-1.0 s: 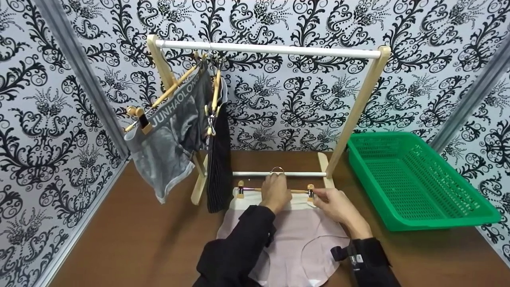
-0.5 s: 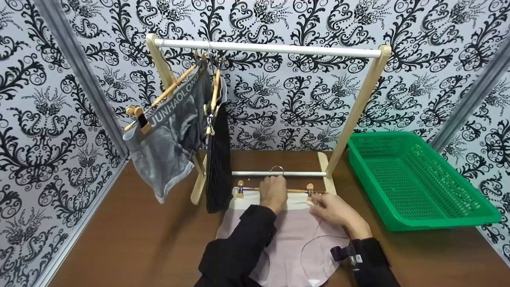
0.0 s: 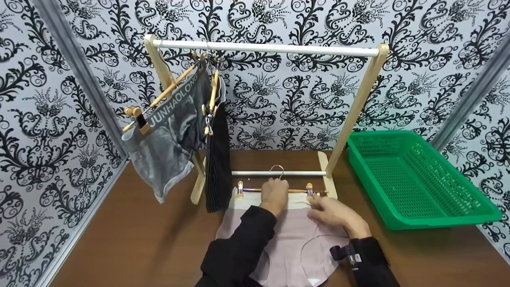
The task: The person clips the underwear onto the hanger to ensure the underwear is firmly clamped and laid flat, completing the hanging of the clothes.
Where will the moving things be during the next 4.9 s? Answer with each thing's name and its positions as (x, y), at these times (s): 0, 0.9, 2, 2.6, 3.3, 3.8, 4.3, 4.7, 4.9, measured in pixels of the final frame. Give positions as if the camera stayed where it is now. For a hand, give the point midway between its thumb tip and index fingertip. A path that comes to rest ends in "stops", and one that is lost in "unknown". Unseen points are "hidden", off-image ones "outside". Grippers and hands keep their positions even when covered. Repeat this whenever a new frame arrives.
pink underwear on wooden clip hanger: (285, 229) (292, 214) (316, 193) (320, 182) (334, 149) (335, 136) (334, 139) (330, 140) (328, 140)
left hand: (285, 193) (297, 172) (320, 151) (324, 139) (341, 102) (346, 90) (344, 97) (340, 98) (337, 99)
right hand: (308, 208) (331, 176) (347, 174) (346, 173) (361, 141) (360, 123) (358, 124) (353, 124) (352, 125)

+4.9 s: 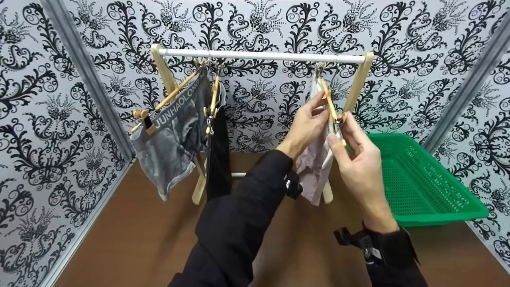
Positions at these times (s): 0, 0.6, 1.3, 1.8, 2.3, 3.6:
left hand: (329, 102) (291, 126) (214, 128) (213, 122) (219, 117) unknown
right hand: (341, 125) (329, 133) (231, 112) (223, 107) (228, 99) unknown

